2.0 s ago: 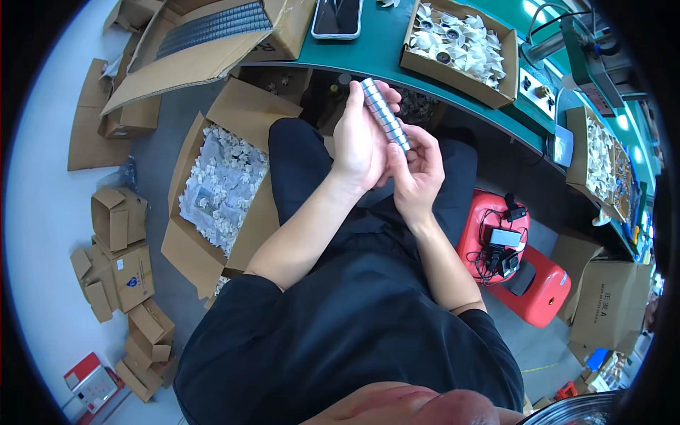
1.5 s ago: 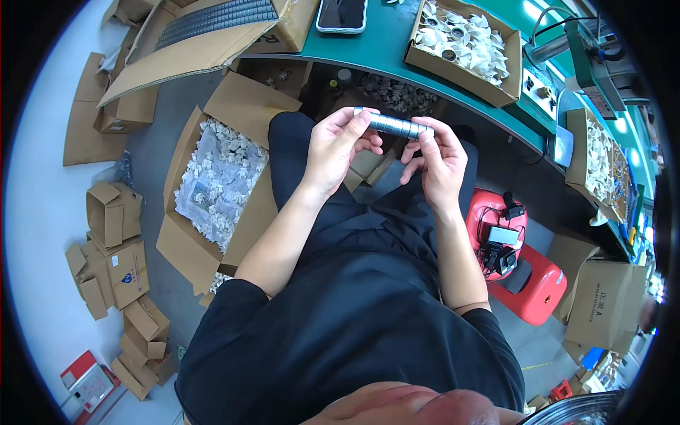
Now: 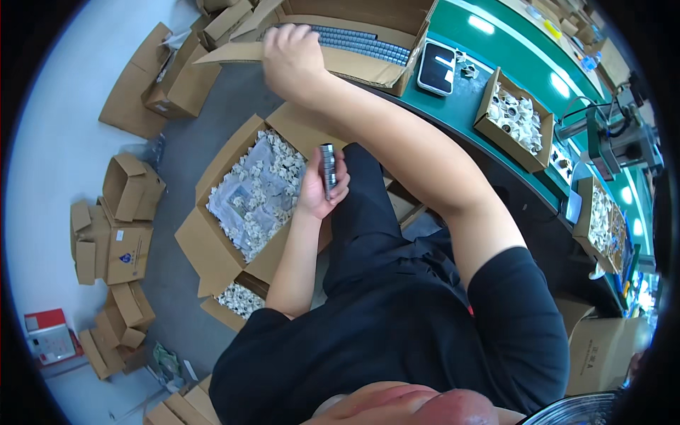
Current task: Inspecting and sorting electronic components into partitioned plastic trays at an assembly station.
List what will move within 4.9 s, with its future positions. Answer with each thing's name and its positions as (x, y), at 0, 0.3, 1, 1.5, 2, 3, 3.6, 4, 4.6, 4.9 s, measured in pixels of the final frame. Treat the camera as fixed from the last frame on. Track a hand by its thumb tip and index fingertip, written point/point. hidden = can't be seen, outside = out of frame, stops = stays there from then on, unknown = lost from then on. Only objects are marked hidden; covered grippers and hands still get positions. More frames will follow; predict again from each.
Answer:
stack of metal rings: (328, 170) (286, 164) (262, 171) (246, 177) (281, 193) hidden (294, 163) (331, 133) (312, 123) outside
large cardboard box with rows of metal rings: (340, 42) (332, 40) (301, 70) (304, 78) (318, 77) (323, 85) (326, 62) (324, 41) (333, 24) (362, 30)
left hand: (314, 148)/(339, 160) (270, 147)/(288, 151) (230, 123)/(236, 122) (234, 166)/(247, 163) (266, 179)/(280, 180) (264, 189)/(279, 185) (268, 153)/(295, 142) (311, 116)/(333, 119) (290, 102)/(316, 103) outside
right hand: (270, 63)/(279, 43) (277, 61)/(281, 60) (318, 98)/(315, 92) (387, 77)/(364, 68) (413, 51)/(393, 39) (357, 1)/outside outside outside outside/(411, 5) (454, 48)/(450, 55)

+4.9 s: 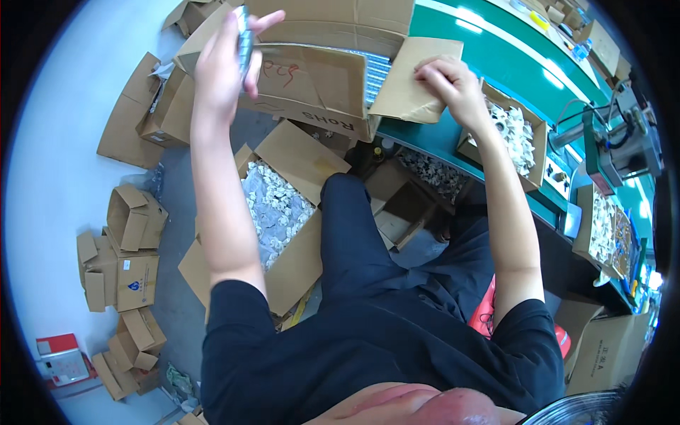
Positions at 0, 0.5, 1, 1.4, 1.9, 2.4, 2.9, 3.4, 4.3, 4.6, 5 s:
stack of metal rings: (243, 40) (251, 174) (271, 161) (235, 174) (234, 143) (234, 124) (224, 126) (332, 198) (417, 267) (412, 259) (399, 250)
large cardboard box with rows of metal rings: (319, 66) (324, 79) (316, 86) (335, 89) (310, 78) (316, 78) (318, 73) (324, 67) stops
left hand: (219, 24)/(255, 31) (222, 152)/(249, 149) (240, 147)/(264, 144) (198, 161)/(234, 155) (173, 75)/(201, 74) (211, 136)/(225, 117) (197, 132)/(214, 116) (309, 186)/(343, 197) (433, 255)/(424, 267) (426, 247)/(418, 258) (408, 237)/(404, 250)
right hand: (426, 67)/(424, 74) (410, 110)/(416, 79) (396, 116)/(418, 79) (461, 147)/(463, 132) (293, 136)/(318, 101) (326, 126)/(329, 118) (307, 136)/(329, 113) (372, 203)/(360, 162) (554, 166)/(559, 163) (555, 168)/(557, 165) (589, 195)/(594, 186)

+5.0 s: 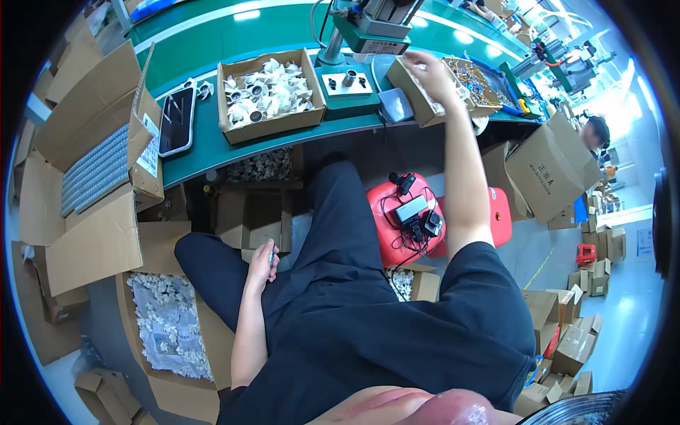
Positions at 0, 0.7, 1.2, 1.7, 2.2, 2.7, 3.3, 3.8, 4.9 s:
white plastic fan impeller: hidden (448, 97) (354, 68) (354, 69) (356, 68) (355, 72) (362, 75) (358, 75) hidden
left hand: (269, 241)/(276, 253) (275, 235)/(279, 249) (275, 235)/(281, 248) (278, 237)/(283, 250) (283, 236)/(286, 250) (286, 234)/(288, 248) (286, 234)/(288, 248) (286, 233)/(290, 246) (273, 232)/(292, 235)
right hand: (399, 70)/(401, 60) (439, 93)/(448, 83) (354, 73)/(357, 61) (358, 76)/(352, 67) (361, 76)/(360, 65) (358, 79)/(351, 70) (385, 56)/(377, 60) (354, 81)/(358, 65) (287, 229)/(274, 216)

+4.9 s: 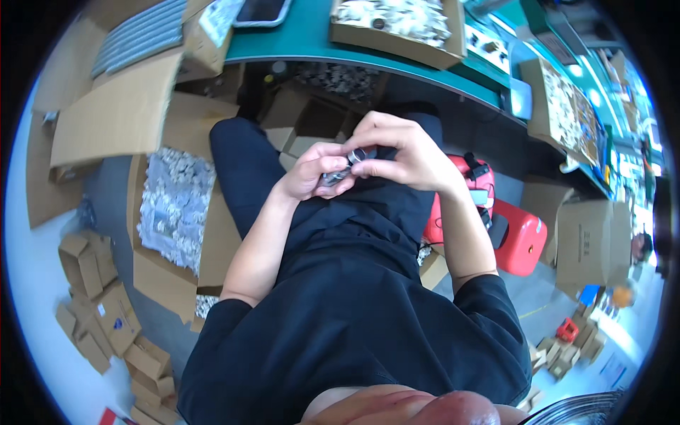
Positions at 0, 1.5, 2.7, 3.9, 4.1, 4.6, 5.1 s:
metal ring: (356, 156) (492, 45) hidden hidden hidden hidden hidden
white plastic fan impeller: hidden (547, 71) (510, 45) hidden hidden hidden hidden
metal ring: hidden hidden hidden hidden hidden (453, 84) (492, 46)
left hand: (340, 159)/(359, 171) (349, 165)/(356, 177) (355, 164)/(361, 176) (334, 148)/(351, 162) (343, 155)/(357, 170) (347, 158)/(362, 174) (340, 158)/(352, 171)
right hand: (362, 166)/(354, 144) (543, 73)/(553, 74) (516, 56)/(522, 45) (419, 62)/(426, 39) (357, 164)/(347, 146) (447, 89)/(451, 79) (500, 44)/(505, 42)

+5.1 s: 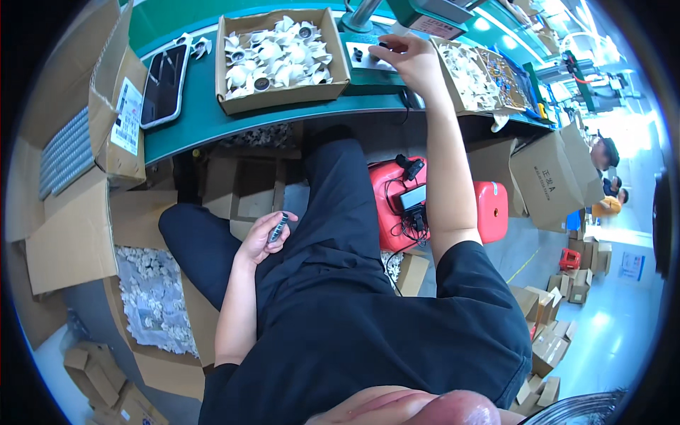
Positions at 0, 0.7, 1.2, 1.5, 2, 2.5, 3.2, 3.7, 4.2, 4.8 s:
stack of metal rings: (278, 228) (280, 221) (278, 220) (280, 219) (282, 218) (280, 220) (272, 215) (296, 226) (304, 218) (284, 218)
white plastic fan impeller: hidden (460, 53) (391, 41) (394, 45) (387, 46) (392, 49) (384, 55) hidden hidden hidden
left hand: (278, 213)/(293, 220) (280, 205)/(293, 211) (278, 204)/(291, 209) (280, 204)/(293, 208) (281, 204)/(294, 208) (280, 204)/(292, 209) (268, 200)/(284, 204) (292, 211)/(311, 218) (299, 205)/(319, 213) (278, 201)/(300, 210)
right hand: (386, 45)/(392, 39) (453, 54)/(459, 47) (394, 52)/(396, 36) (396, 53)/(397, 40) (390, 51)/(388, 41) (407, 44)/(403, 37) (378, 55)/(393, 42) (310, 221)/(290, 192) (317, 209)/(303, 190) (379, 46)/(388, 40)

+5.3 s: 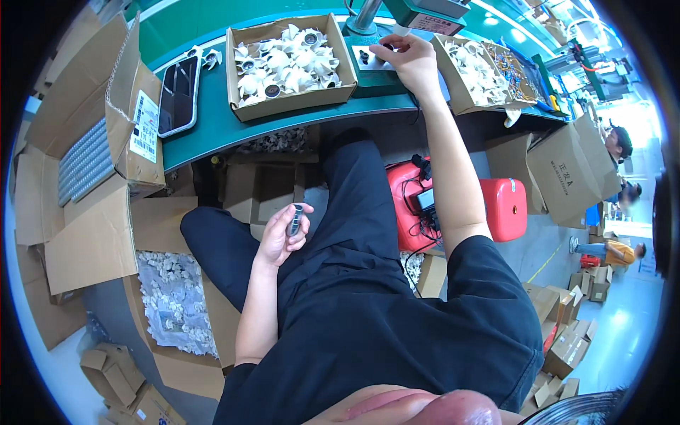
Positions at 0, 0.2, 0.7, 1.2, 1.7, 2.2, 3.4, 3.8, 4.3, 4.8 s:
stack of metal rings: (295, 221) (295, 221) (297, 223) (296, 225) (298, 222) (304, 222) (296, 214) (291, 217) (299, 215) (316, 216)
white plastic fan impeller: hidden hidden (472, 73) (474, 66) (398, 49) (399, 50) (396, 48) (387, 59) hidden hidden
left hand: (289, 205)/(309, 210) (289, 206)/(307, 210) (294, 209)/(308, 213) (295, 210)/(308, 214) (297, 208)/(309, 212) (303, 208)/(315, 212) (292, 202)/(306, 206) (291, 206)/(301, 209) (298, 208)/(311, 210) (314, 213)/(325, 214)
right hand: (374, 49)/(383, 43) (398, 43)/(406, 38) (465, 79)/(470, 77) (478, 65)/(479, 62) (407, 38)/(401, 37) (399, 38)/(397, 40) (402, 46)/(398, 37) (374, 57)/(393, 46) (309, 190)/(296, 173) (332, 210)/(321, 200)

